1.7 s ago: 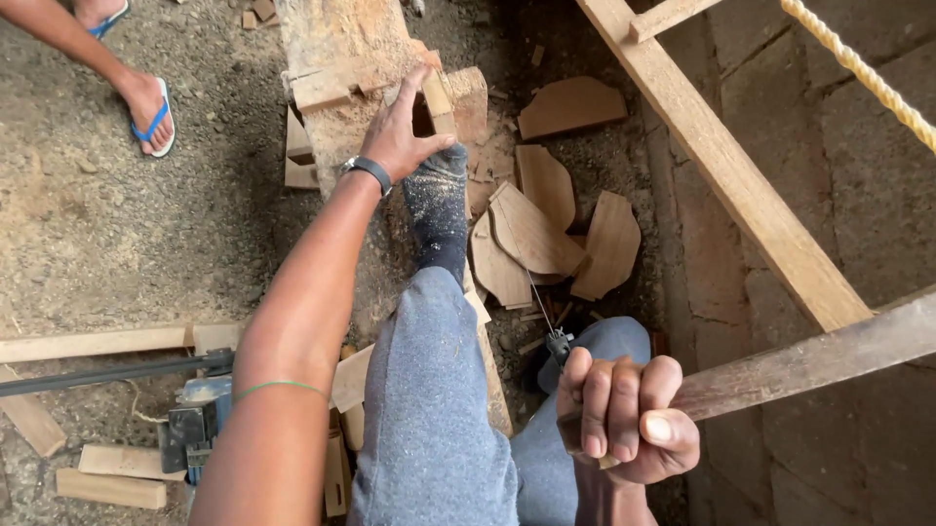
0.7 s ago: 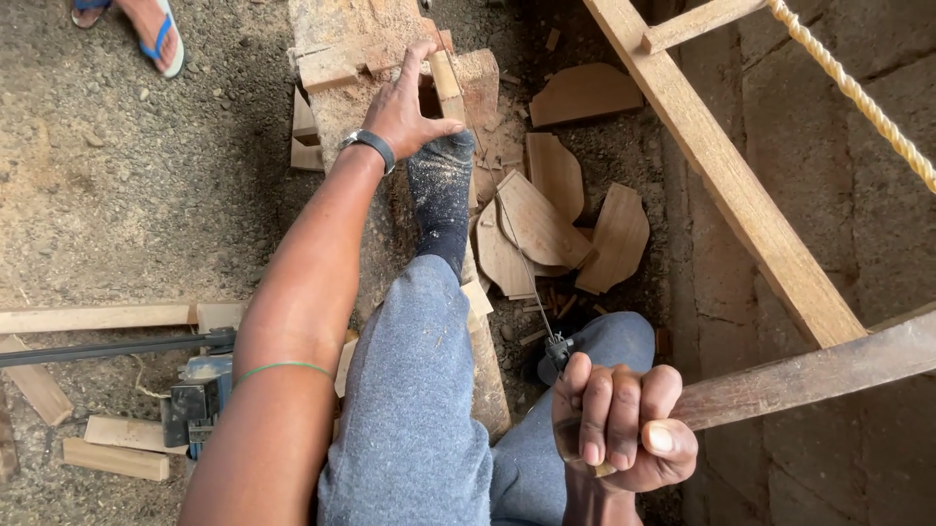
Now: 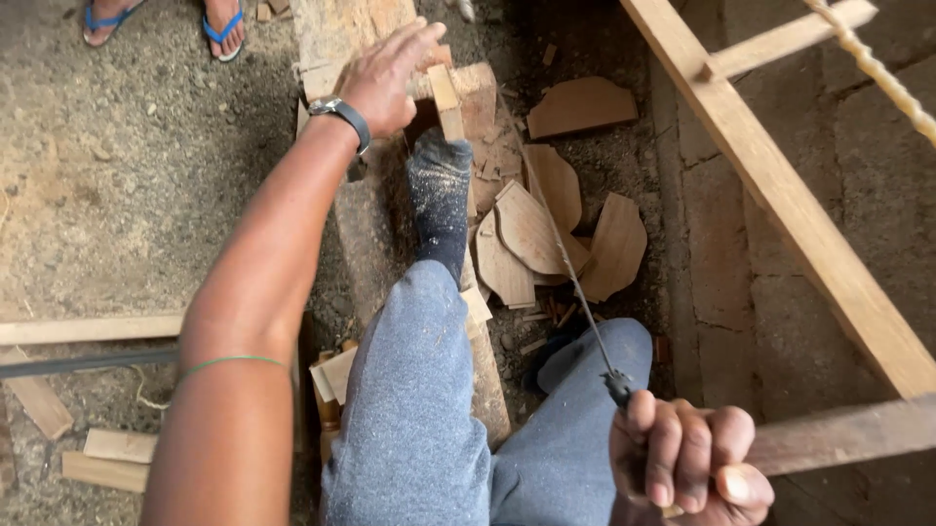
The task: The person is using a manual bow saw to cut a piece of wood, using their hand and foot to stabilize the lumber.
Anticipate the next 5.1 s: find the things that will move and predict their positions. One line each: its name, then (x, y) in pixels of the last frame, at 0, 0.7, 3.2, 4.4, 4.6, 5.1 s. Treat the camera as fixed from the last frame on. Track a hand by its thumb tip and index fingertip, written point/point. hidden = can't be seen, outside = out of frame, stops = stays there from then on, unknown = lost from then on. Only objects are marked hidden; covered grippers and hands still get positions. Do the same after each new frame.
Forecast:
wooden bow saw with twisted rope: (790, 197) (851, 238) (699, 178) (713, 227) (702, 224) (684, 176)
small light wooden block being cut: (445, 99) (456, 105) (465, 104) (454, 97) (450, 101) (452, 104)
left hand: (385, 98)/(437, 24) (464, 94)/(450, 94) (480, 135)/(458, 74) (458, 135)/(442, 82) (456, 134)/(440, 87) (460, 141)/(442, 89)
right hand: (735, 473)/(720, 482) outside (652, 415)/(653, 433) (654, 477)/(652, 492) (652, 474)/(650, 486) (630, 404)/(631, 418)

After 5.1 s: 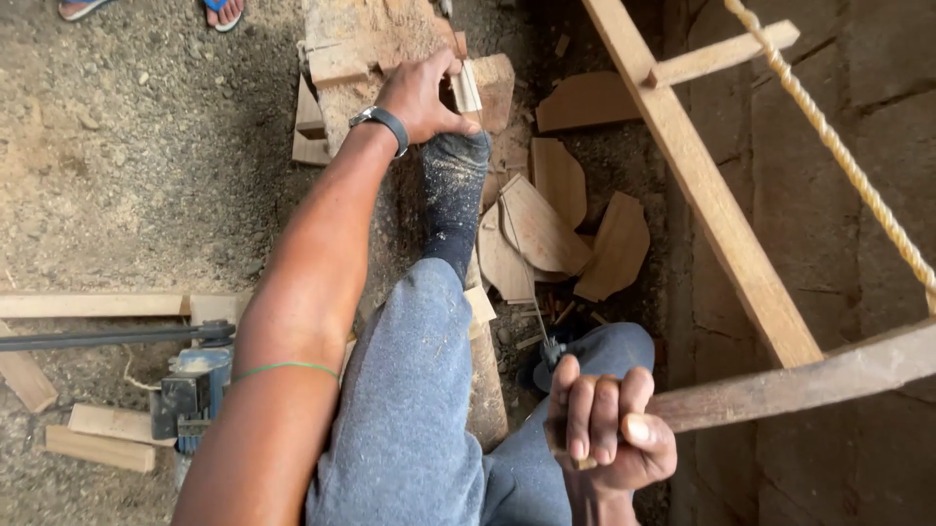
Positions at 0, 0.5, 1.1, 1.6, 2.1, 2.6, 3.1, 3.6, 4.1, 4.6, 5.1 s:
wooden bow saw with twisted rope: (709, 183) (674, 108) (684, 174) (656, 122) (720, 217) (678, 131) (684, 161) (640, 60) (653, 60) (664, 93) (667, 100)
left hand: (471, 128)/(455, 73) (467, 123)/(450, 71) (473, 133)/(455, 78) (476, 127)/(459, 67) (481, 131)/(465, 64) (482, 127)/(469, 63) (488, 129)/(471, 64) (736, 218)/(795, 107) (717, 170)/(784, 47) (491, 137)/(466, 71) (483, 127)/(468, 57)
right hand: (635, 417)/(634, 431) (569, 231)/(570, 256) (617, 361)/(617, 383) (582, 245)/(582, 277) (694, 422)/(652, 456) (593, 222)/(588, 273) (620, 309)/(610, 349) (573, 207)/(565, 225) (583, 195)/(564, 228) (596, 192)/(574, 226) (581, 194)/(571, 224)

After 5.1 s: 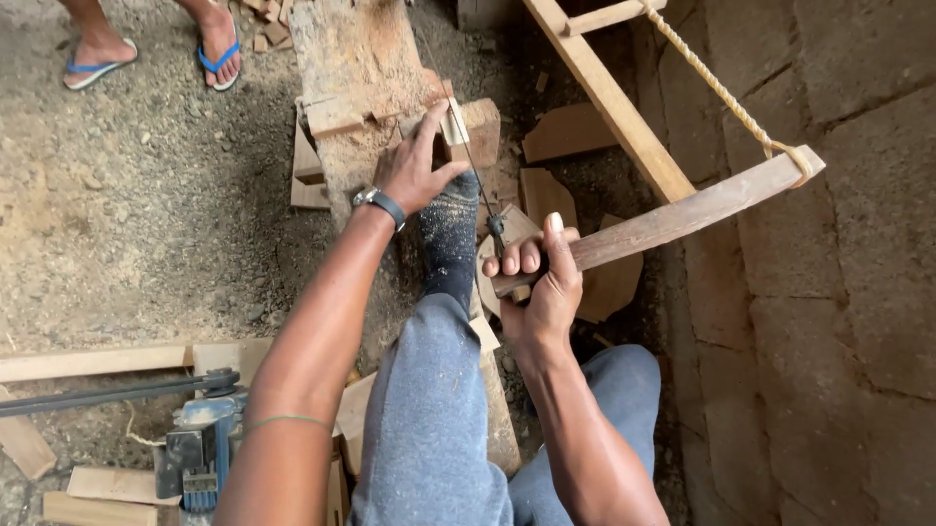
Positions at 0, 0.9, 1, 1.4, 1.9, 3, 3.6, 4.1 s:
wooden bow saw with twisted rope: (629, 131) (637, 140) (641, 132) (684, 225) (628, 146) (650, 174) (629, 146) (633, 172)
left hand: (461, 163)/(440, 99) (455, 151)/(428, 82) (455, 150)/(427, 79) (456, 153)/(430, 83) (446, 142)/(443, 142) (427, 129)/(424, 131) (437, 128)/(431, 130) (425, 125)/(420, 133)
right hand: (559, 223)/(553, 252) (565, 224)/(552, 252) (563, 212)/(549, 242) (641, 404)/(626, 447) (556, 222)/(545, 249) (574, 277)/(563, 308) (547, 228)/(539, 253) (564, 273)/(559, 311)

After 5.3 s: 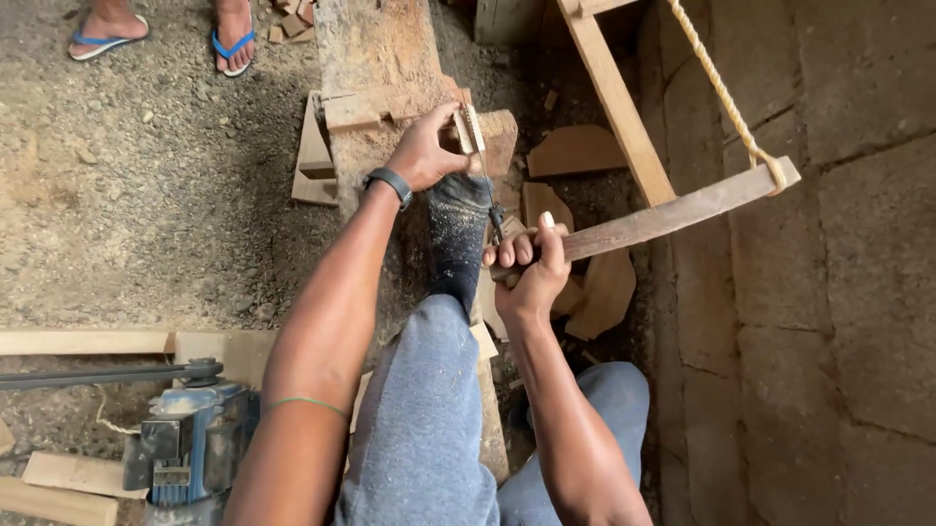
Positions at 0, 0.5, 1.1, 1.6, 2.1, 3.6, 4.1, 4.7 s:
wooden bow saw with twisted rope: (636, 146) (644, 160) (705, 276) (672, 196) (663, 179) (665, 208) (630, 108) (646, 157)
small light wooden block being cut: (468, 131) (464, 119) (467, 115) (468, 99) (473, 106) (461, 128) (462, 110) (464, 116)
left hand: (479, 168)/(462, 102) (457, 147)/(468, 112) (470, 135)/(451, 109) (466, 134)/(457, 97) (467, 130)/(462, 116) (465, 152)/(448, 127) (453, 136)/(447, 109) (460, 140)/(455, 119)
right hand: (551, 218)/(546, 245) (553, 214)/(549, 235) (635, 456)/(626, 473) (580, 269)/(571, 305) (563, 236)/(555, 263) (602, 359)/(597, 400) (552, 192)/(544, 217) (562, 240)/(557, 260)

